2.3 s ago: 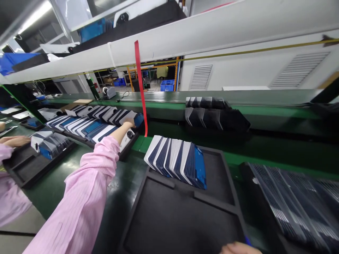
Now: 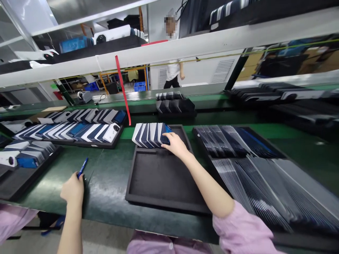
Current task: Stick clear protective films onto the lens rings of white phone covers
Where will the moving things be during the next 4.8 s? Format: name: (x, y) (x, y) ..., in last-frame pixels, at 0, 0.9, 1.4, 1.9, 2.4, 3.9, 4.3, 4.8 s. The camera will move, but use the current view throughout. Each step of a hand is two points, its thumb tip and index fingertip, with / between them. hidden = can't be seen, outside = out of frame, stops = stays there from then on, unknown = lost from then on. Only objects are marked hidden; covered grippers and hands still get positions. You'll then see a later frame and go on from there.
blue pen: (83, 168) (84, 170) (83, 171) (83, 171) (83, 171) hidden (97, 161) (97, 161)
thick stack of white phone covers: (166, 134) (167, 135) (167, 135) (172, 131) (174, 132) (155, 159) (171, 170) (170, 178)
left hand: (81, 173)/(77, 175) (83, 175)/(80, 172) (83, 175)/(80, 172) (82, 176)/(80, 172) (82, 177)/(81, 173) (167, 170)/(165, 157) (180, 191)/(180, 167) (183, 193)/(175, 169)
right hand: (163, 145)/(162, 137) (164, 142)/(163, 136) (163, 141)/(163, 136) (171, 140)/(168, 133) (173, 138)/(174, 138) (169, 197)/(170, 147) (167, 183)/(171, 154) (166, 175)/(165, 165)

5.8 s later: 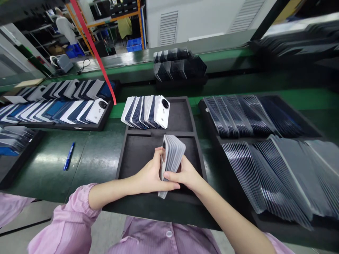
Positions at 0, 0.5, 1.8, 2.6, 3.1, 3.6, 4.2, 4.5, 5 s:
thick stack of white phone covers: (171, 164) (169, 178) (163, 168) (165, 174) (166, 177) (160, 171) (158, 172) stops
white phone cover: hidden hidden (164, 170) (167, 179) (168, 185) (161, 176) (160, 175) stops
clear protective film: hidden hidden (165, 151) (176, 167) (177, 175) (205, 163) (189, 142) (187, 143) (187, 144)
left hand: (180, 189)/(170, 151) (172, 189)/(174, 164) (166, 178)/(180, 171) (164, 174)/(176, 191) (161, 184)/(175, 194) (144, 167)/(178, 189) (137, 166)/(178, 190) stops
right hand: (162, 175)/(160, 150) (158, 196)/(160, 158) (168, 159)/(178, 135) (184, 159)/(176, 158) (185, 166)/(182, 169) (226, 154)/(227, 163) (190, 146)/(197, 146) (189, 146)/(195, 147) (188, 147)/(194, 147)

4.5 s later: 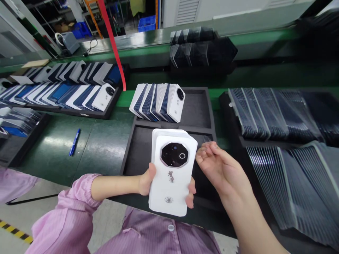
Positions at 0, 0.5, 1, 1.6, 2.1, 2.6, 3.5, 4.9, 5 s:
thick stack of white phone covers: (170, 171) (169, 171) (171, 172) (171, 174) (171, 173) (172, 175) (171, 174) (177, 176) (177, 176)
clear protective film: (206, 141) (205, 141) (204, 142) (203, 142) (203, 142) (203, 142) (203, 143) (191, 159) (191, 161)
left hand: (148, 162)/(192, 193) (147, 160)/(192, 194) (145, 170)/(192, 202) (149, 165)/(194, 200) (151, 161)/(194, 196) (150, 164)/(194, 197) (151, 164)/(194, 200) (172, 161)/(194, 195) (172, 161)/(194, 195)
right hand: (208, 145)/(215, 146) (207, 146)/(213, 146) (206, 147)/(214, 148) (204, 147)/(212, 148) (203, 147)/(211, 147) (203, 147)/(210, 149) (202, 149)/(208, 149) (198, 159)/(212, 150) (195, 159)/(208, 151)

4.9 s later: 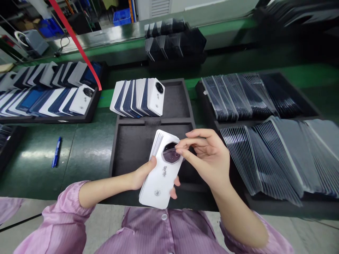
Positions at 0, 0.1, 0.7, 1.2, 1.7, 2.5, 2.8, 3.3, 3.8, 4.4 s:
thick stack of white phone covers: (160, 168) (161, 168) (150, 157) (143, 154) (158, 164) (154, 162) (148, 160) (147, 157) (147, 157) (156, 161)
white phone cover: (163, 171) (163, 171) (172, 163) (178, 153) (177, 156) stops
white phone cover: hidden hidden (155, 161) (146, 157) (161, 172) (155, 169) (149, 164) (149, 162) (149, 163) (158, 165)
clear protective film: (171, 150) (171, 152) (176, 145) (176, 137) (176, 138) (175, 139) (175, 139) (175, 139) (175, 139) hidden
clear protective film: hidden hidden hidden (141, 137) (170, 156) (198, 142) (197, 127) (191, 131) (190, 131) (186, 136)
left hand: (153, 155)/(179, 182) (153, 155)/(179, 182) (165, 166)/(167, 157) (124, 151)/(161, 149) (155, 161)/(176, 168) (136, 159)/(176, 171) (131, 151)/(170, 159) (131, 153)/(169, 158) (130, 154)/(169, 159) (151, 150)/(175, 165)
right hand: (176, 149)/(187, 139) (175, 149)/(183, 140) (176, 145)/(185, 140) (176, 139)/(183, 127) (170, 152)/(169, 146) (213, 143)/(212, 151) (198, 131)/(207, 129) (190, 136)/(198, 129) (190, 136)/(198, 130) (189, 138)/(198, 132)

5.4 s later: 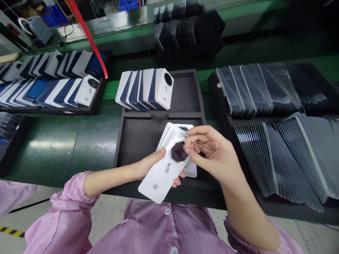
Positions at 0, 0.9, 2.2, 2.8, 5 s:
thick stack of white phone covers: (165, 162) (158, 149) (166, 167) (166, 166) hidden
white phone cover: (167, 168) (192, 145) (179, 130) (179, 130) hidden
clear protective film: (179, 151) (196, 124) (176, 128) (176, 128) hidden
left hand: (164, 146)/(185, 172) (168, 150)/(171, 145) (169, 153)/(185, 176) (165, 149)/(184, 174) unknown
right hand: (183, 150)/(187, 137) (199, 132)/(209, 130) (184, 147)/(185, 150) (184, 145)/(186, 147) unknown

